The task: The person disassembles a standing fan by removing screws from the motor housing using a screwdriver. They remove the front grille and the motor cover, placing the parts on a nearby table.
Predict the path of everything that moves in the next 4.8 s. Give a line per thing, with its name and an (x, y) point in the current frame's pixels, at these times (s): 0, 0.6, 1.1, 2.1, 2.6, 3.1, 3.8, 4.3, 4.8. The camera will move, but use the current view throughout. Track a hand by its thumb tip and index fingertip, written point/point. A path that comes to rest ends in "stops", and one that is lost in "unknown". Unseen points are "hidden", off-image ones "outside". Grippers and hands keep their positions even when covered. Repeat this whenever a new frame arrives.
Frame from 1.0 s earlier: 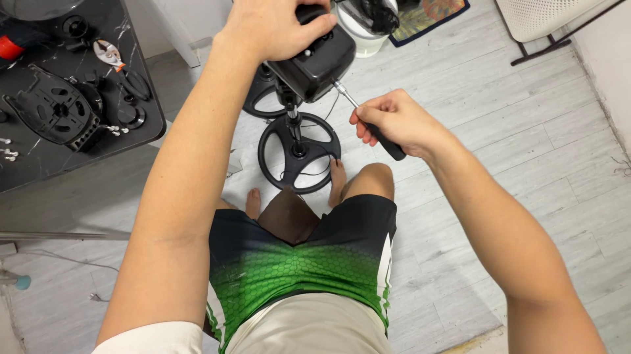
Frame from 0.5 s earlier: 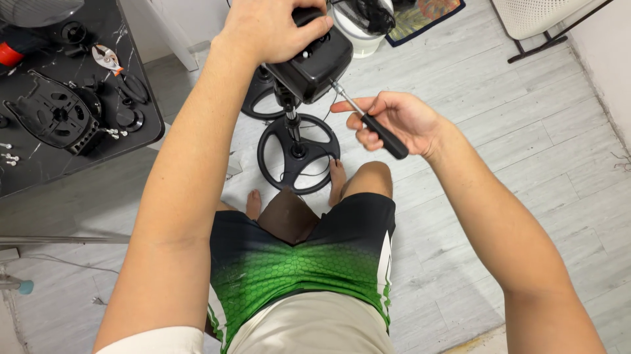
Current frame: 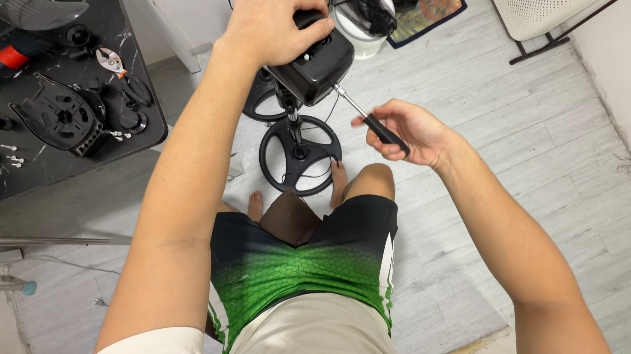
right hand: (377, 107)/(355, 118) (366, 119)/(371, 110) (381, 115)/(359, 119) (359, 118)/(358, 129) (356, 110)/(353, 124) (350, 108)/(365, 110) (344, 108)/(360, 109) (341, 106)/(350, 109) (349, 110)/(357, 110)

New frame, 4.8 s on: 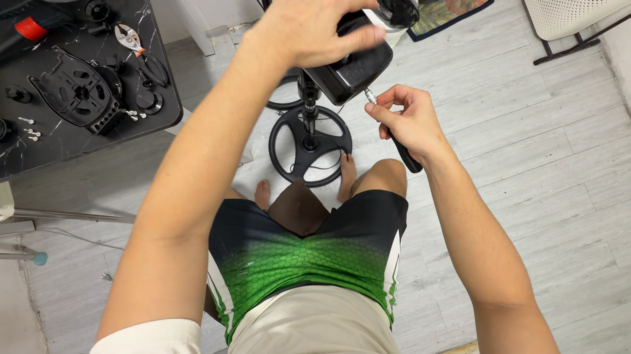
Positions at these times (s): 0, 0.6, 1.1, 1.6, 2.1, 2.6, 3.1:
black-handled screwdriver: (392, 131) (403, 122) (413, 132) (416, 155) (395, 152) hidden hidden
black plastic fan motor cover: (349, 61) (356, 56) (369, 69) (390, 95) (382, 90) (381, 84) (411, 88)
left hand: (372, 45)/(370, 4) (324, 89)/(367, 7) (333, 101)/(385, 23) (356, 111)/(417, 73) (395, 110)/(428, 92) (396, 102)/(421, 83) (431, 136)/(470, 74)
right hand: (369, 107)/(376, 108) (380, 98)/(381, 95) (392, 111)/(395, 110) (403, 132)/(396, 132) (427, 107)/(382, 106) (418, 97)/(392, 91) (439, 98)/(404, 84)

